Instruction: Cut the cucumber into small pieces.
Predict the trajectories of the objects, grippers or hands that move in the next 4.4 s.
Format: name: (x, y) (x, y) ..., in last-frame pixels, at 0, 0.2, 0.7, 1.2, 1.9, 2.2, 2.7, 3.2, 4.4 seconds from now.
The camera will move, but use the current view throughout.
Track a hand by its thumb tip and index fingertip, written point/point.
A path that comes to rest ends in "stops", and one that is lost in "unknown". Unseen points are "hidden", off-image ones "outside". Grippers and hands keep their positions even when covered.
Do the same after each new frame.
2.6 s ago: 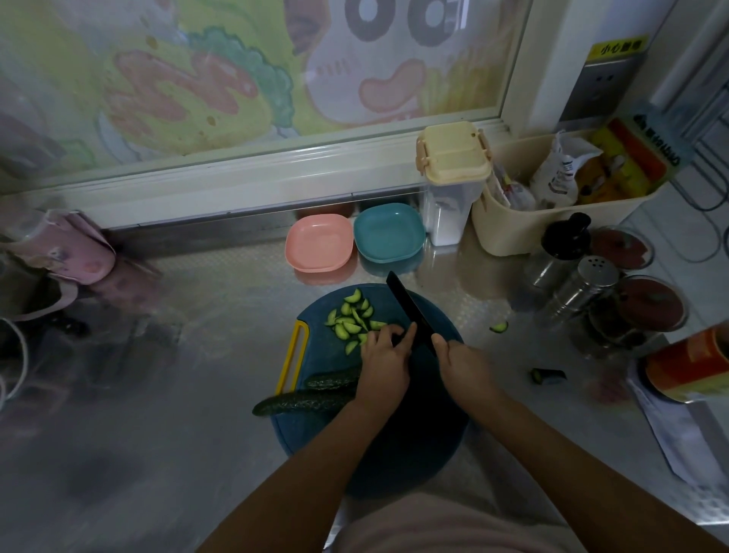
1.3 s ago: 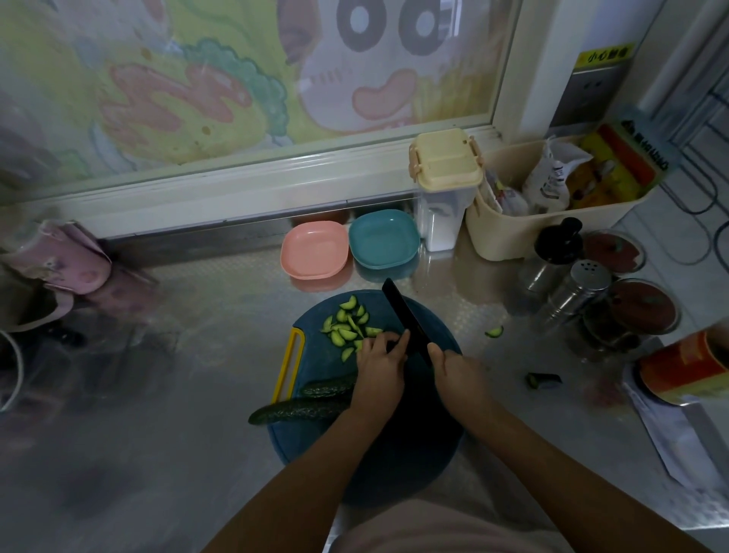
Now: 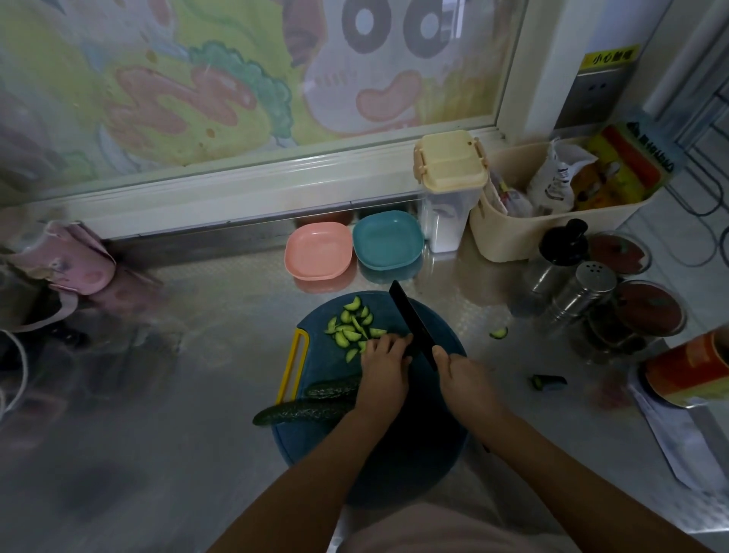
right hand: (436, 345)/(441, 381) (436, 346)/(436, 360) (442, 346)/(447, 384) (441, 350)/(446, 388) (439, 350)/(439, 387) (442, 349)/(445, 389) (439, 352)/(442, 392) (434, 352)/(437, 389) (427, 354)/(432, 381)

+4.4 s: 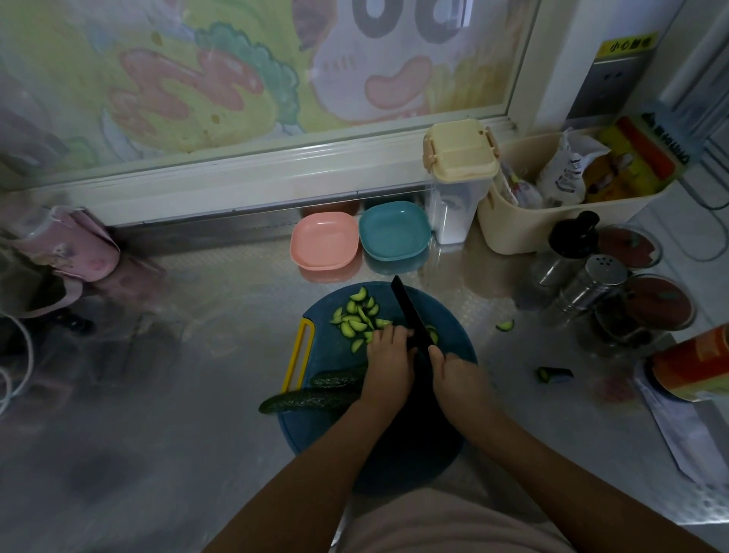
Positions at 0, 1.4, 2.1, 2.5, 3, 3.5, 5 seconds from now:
right hand: (433, 346)/(437, 372) (433, 345)/(436, 377) (443, 350)/(443, 388) (437, 352)/(437, 386) (441, 347)/(440, 386) (438, 353)/(440, 391) (437, 355)/(437, 393)

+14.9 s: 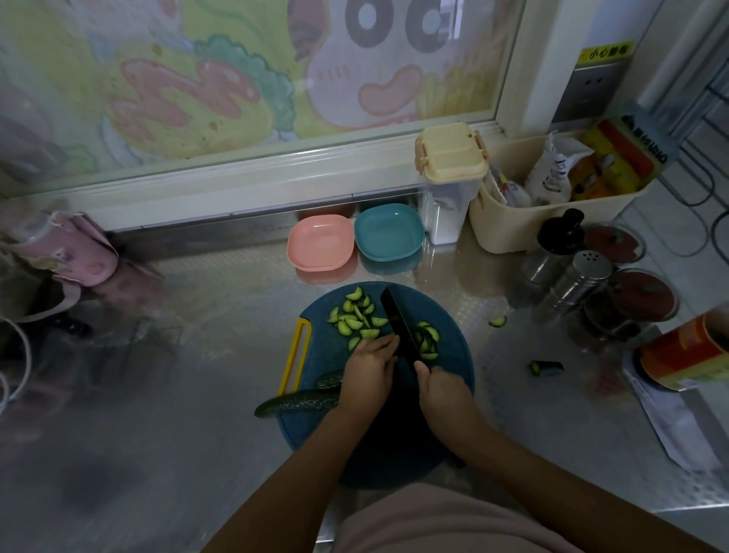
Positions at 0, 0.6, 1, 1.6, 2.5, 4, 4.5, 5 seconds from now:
black kitchen knife: (407, 339) (413, 327) (411, 323) (438, 321) (460, 305) (447, 326) (450, 326) (442, 330)
halved cucumber section: (330, 380) (330, 380) (330, 380) (330, 380) (330, 380) (408, 364) (416, 341) (410, 336)
pile of cucumber slices: (427, 340) (427, 340) (427, 340) (427, 340) (382, 325) (362, 317) stops
left hand: (390, 366)/(397, 340) (382, 339)/(373, 294) (404, 352)/(413, 296) (377, 326)/(355, 286) (383, 307)/(382, 307) (410, 364)/(407, 338) (405, 348)/(406, 320) (406, 355)/(415, 324)
right hand: (416, 361)/(421, 383) (421, 339)/(434, 356) (412, 335)/(424, 308) (454, 339)/(474, 331) (474, 323)/(498, 342) (463, 347)/(484, 375) (467, 344)/(479, 361) (456, 346)/(467, 359)

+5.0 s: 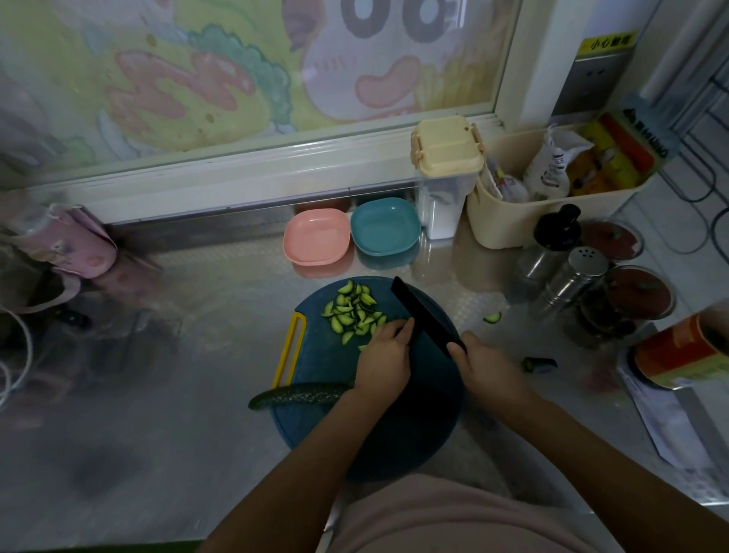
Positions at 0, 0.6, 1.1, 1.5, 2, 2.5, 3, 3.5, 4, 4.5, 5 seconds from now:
black kitchen knife: (435, 326) (437, 324) (433, 324) (430, 318) (429, 318) (430, 319) (421, 320) (435, 316) (431, 325) (431, 323) (423, 322)

